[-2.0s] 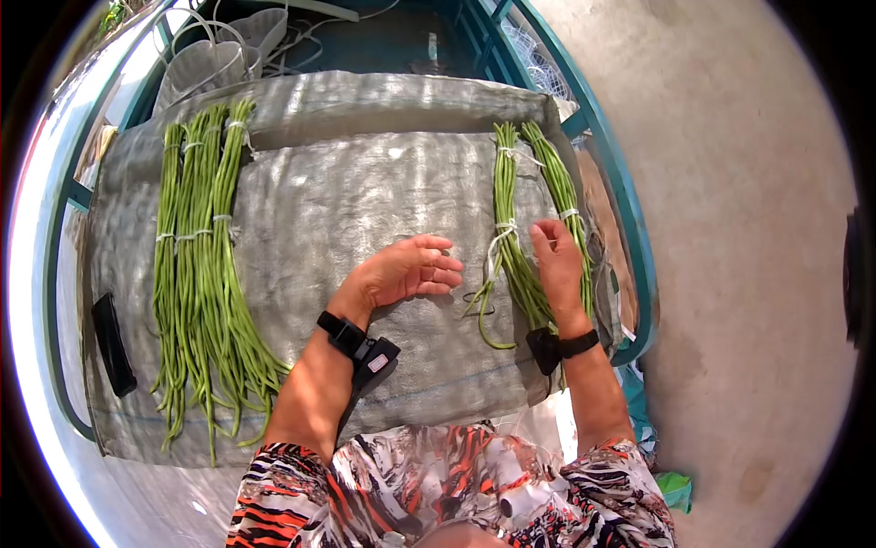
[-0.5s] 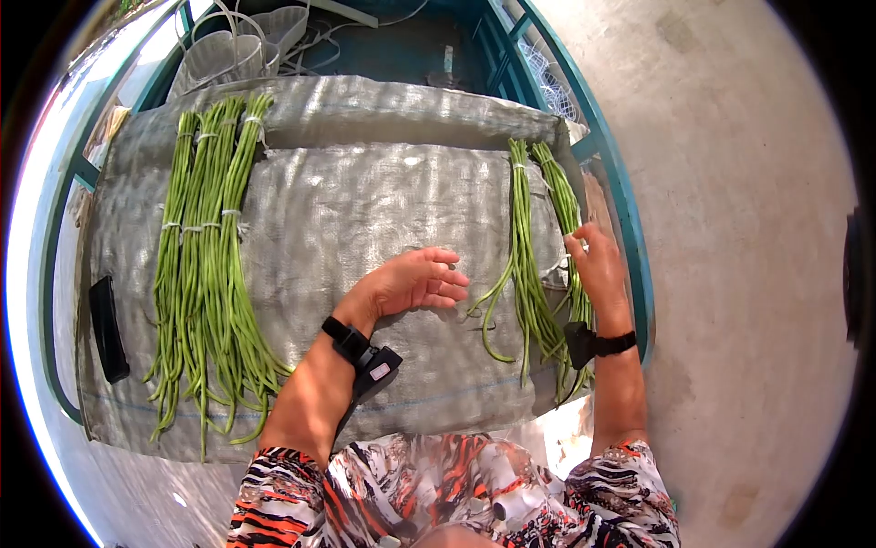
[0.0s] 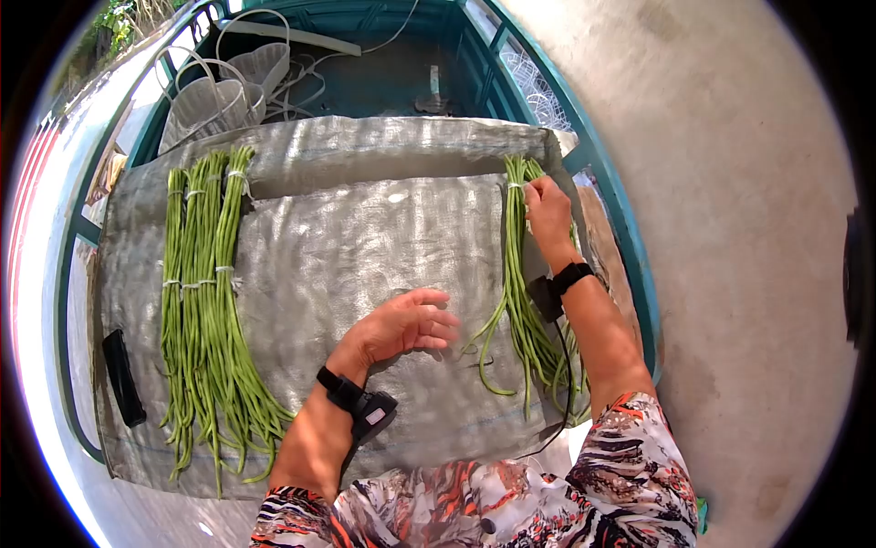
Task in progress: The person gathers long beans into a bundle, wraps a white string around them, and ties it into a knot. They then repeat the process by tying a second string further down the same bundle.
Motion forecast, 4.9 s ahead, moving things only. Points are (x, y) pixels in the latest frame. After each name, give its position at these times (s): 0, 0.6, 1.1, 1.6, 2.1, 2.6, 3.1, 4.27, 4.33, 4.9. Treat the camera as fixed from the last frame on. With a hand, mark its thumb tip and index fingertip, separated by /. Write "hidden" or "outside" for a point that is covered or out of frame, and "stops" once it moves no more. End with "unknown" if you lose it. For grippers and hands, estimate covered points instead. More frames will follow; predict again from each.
white string: (517, 185) (489, 192) (494, 188) (485, 190) (491, 221) (569, 185) (521, 240) stops
right hand: (528, 185)/(533, 189) (514, 198)/(513, 193) (504, 181)/(510, 181) (497, 188)/(503, 190) (516, 222)/(510, 227) (612, 194)/(615, 194) (522, 278)/(514, 264) (568, 262)/(571, 262) (561, 268)/(564, 266) (582, 262)/(582, 264)

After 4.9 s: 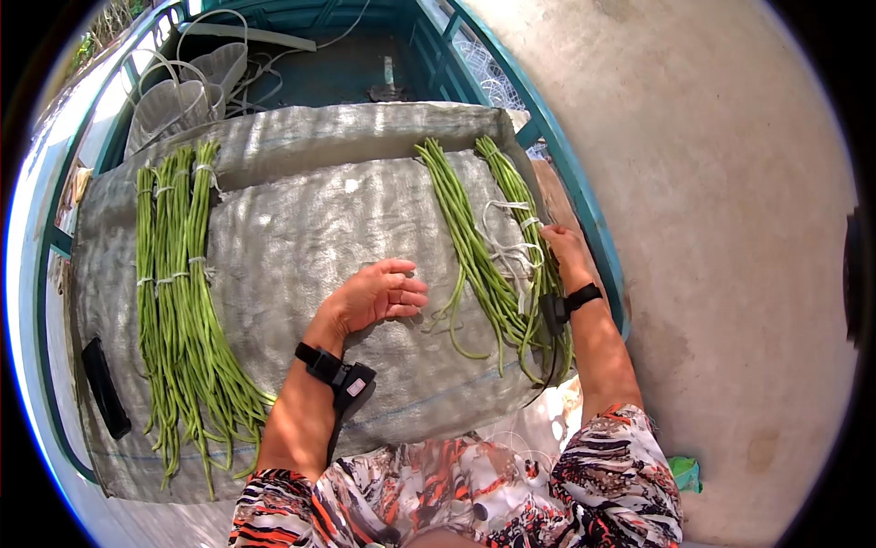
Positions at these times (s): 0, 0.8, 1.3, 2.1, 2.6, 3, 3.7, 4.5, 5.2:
bunch of green long beans: (534, 240) (512, 242) (513, 244) (498, 217) stops
white string: (531, 222) (510, 229) (517, 230) (512, 229) stops
white string: (491, 155) (491, 155) (491, 155) (491, 155) (491, 155) (480, 141) (490, 147) (494, 149) (510, 147)
right hand: (540, 228)/(541, 230) (527, 226)/(530, 225) (531, 227)/(530, 232) (525, 232)/(530, 236) (498, 166)/(500, 172) (495, 161)/(496, 167) (507, 155)/(509, 164) (530, 159)/(524, 161) (576, 154)/(574, 148)

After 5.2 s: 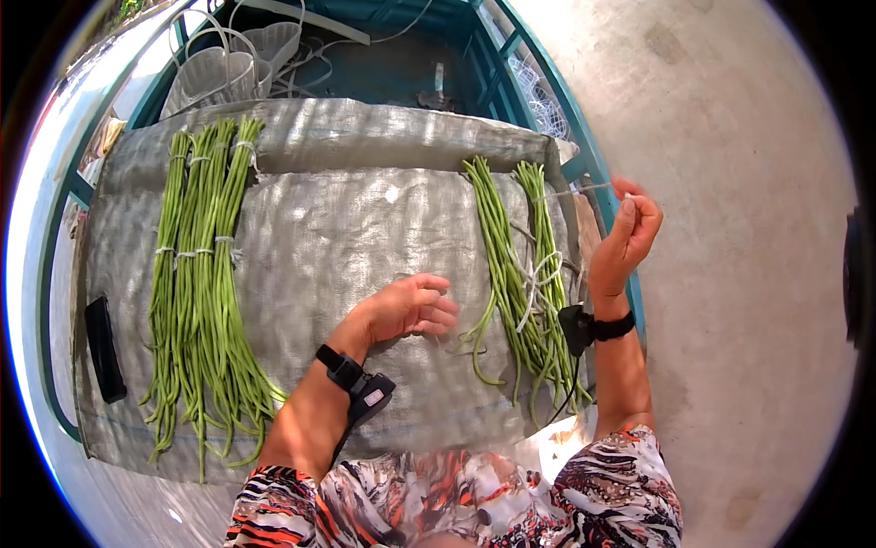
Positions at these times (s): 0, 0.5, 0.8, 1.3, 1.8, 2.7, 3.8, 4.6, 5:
bunch of green long beans: (501, 267) (501, 267) (501, 267) (501, 267) (501, 267) (501, 267) (501, 264) (407, 305) (406, 319)
white string: (530, 282) (530, 282) (529, 292) (700, 229) (733, 236) (563, 282) (570, 296) stops
white string: (517, 229) (517, 229) (517, 229) (686, 227) (716, 235) (557, 264) (553, 271) stops
white string: (547, 267) (547, 267) (554, 264) (692, 214) (723, 226) (573, 315) stops
white string: (575, 190) (548, 212) (548, 212) (621, 218) (657, 261) (575, 327) hidden hidden hidden
left hand: (438, 295)/(446, 288) (438, 296)/(447, 286) (437, 296)/(446, 287) (439, 295)/(446, 286) (438, 294)/(445, 285) (437, 294)/(446, 286) (417, 261)/(435, 256) (372, 229)/(390, 228) (352, 224)/(369, 220)
right hand: (631, 206)/(629, 200) (578, 259)/(579, 244) (535, 286)/(534, 278) (699, 225)/(695, 222) (727, 238)/(729, 228) (581, 276)/(581, 265) (494, 251)/(511, 242) (432, 349)/(437, 342) (541, 336)/(545, 331)

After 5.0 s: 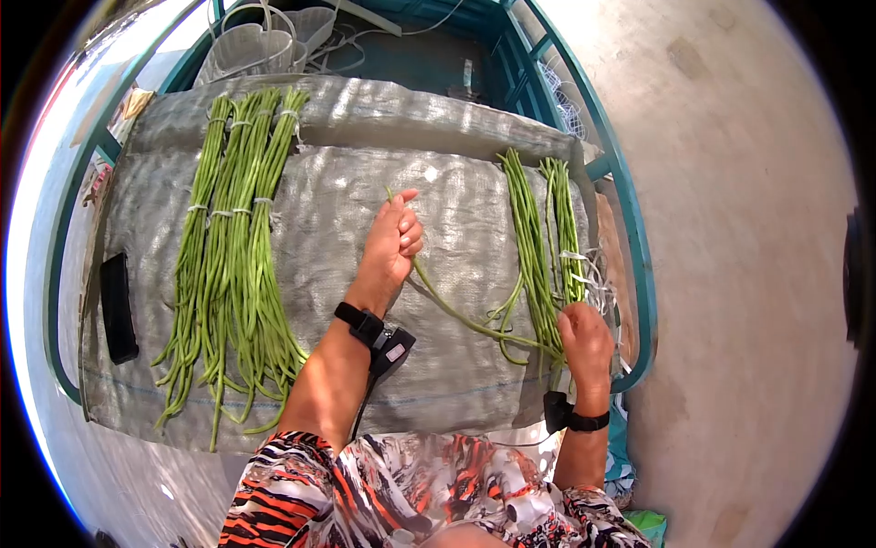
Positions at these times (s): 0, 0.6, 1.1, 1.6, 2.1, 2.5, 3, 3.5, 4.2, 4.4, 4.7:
bunch of green long beans: (435, 295) (429, 293) (431, 276) (443, 283) (441, 298) (436, 297) (439, 294) (441, 283) (445, 286) (452, 289) (453, 293)
left hand: (397, 196)/(413, 194) (412, 205)/(426, 199) (409, 202)/(425, 200) (397, 197)/(408, 202) (396, 199)/(414, 197) (416, 205)/(431, 203) (420, 210)/(434, 211) (414, 202)/(431, 197) (408, 197)/(425, 201) (395, 195)/(406, 202) (397, 196)/(413, 196)
right hand: (566, 316)/(569, 313) (518, 227)/(528, 224) (458, 297)/(463, 293) (531, 290)/(543, 306) (543, 273)/(552, 272) (507, 244)/(513, 240) (465, 308)/(467, 288) (477, 327)/(475, 308) (487, 325)/(487, 310) (526, 324)/(529, 327) (589, 323)/(596, 322)

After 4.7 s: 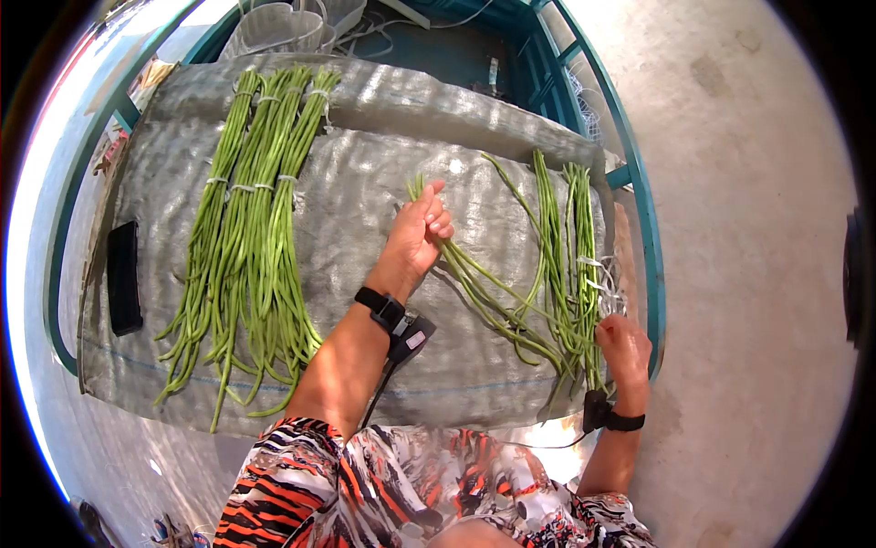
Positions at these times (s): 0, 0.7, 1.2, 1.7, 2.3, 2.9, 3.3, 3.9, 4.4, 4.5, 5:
bunch of green long beans: (476, 288) (465, 281) (463, 270) (458, 257) (468, 282) (451, 305) (446, 307) (437, 295) (448, 301) (460, 309) (452, 307)
left hand: (427, 186)/(442, 187) (426, 193)/(441, 190) (421, 194)/(435, 184) (416, 187)/(432, 181) (412, 186)/(423, 202) (388, 209)/(400, 219) (391, 221)/(406, 231) (393, 219)/(414, 217) (391, 216)/(402, 226) (389, 217)/(400, 228) (392, 215)/(407, 216)
right hand: (602, 329)/(608, 328) (503, 249)/(504, 233) (485, 273)/(487, 258) (469, 271)/(473, 260) (501, 304)/(502, 304) (570, 247)/(573, 244) (565, 219)/(567, 223) (466, 303)/(467, 295) (493, 305)/(496, 298) (529, 304)/(534, 299) (612, 298)/(615, 287)

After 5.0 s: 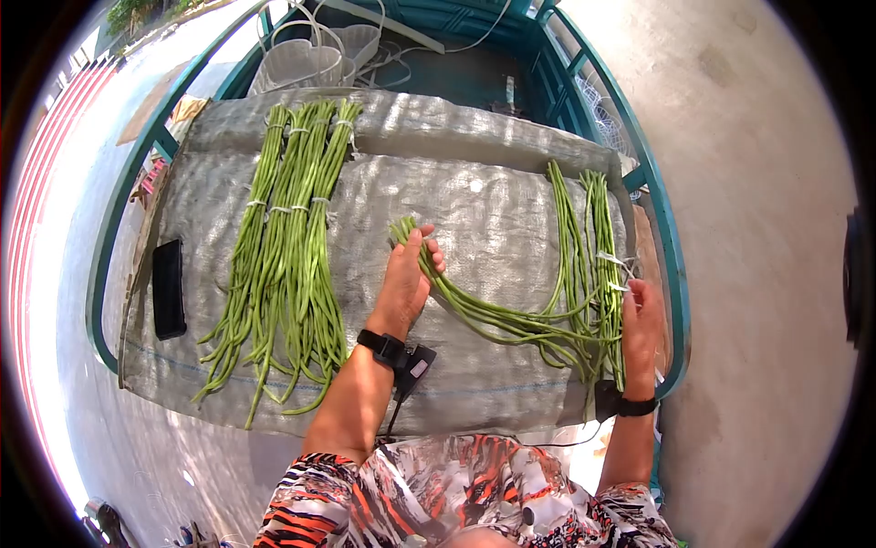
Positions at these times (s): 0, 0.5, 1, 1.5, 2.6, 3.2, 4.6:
bunch of green long beans: (475, 311) (457, 295) (473, 313) (472, 313) (460, 299) (477, 312) (465, 299)
right hand: (630, 294)/(632, 284) (478, 301)/(475, 291) (532, 267)/(537, 255) (571, 231)/(575, 234) (487, 315)/(487, 305) (588, 294)/(594, 294) (492, 291)/(493, 284)

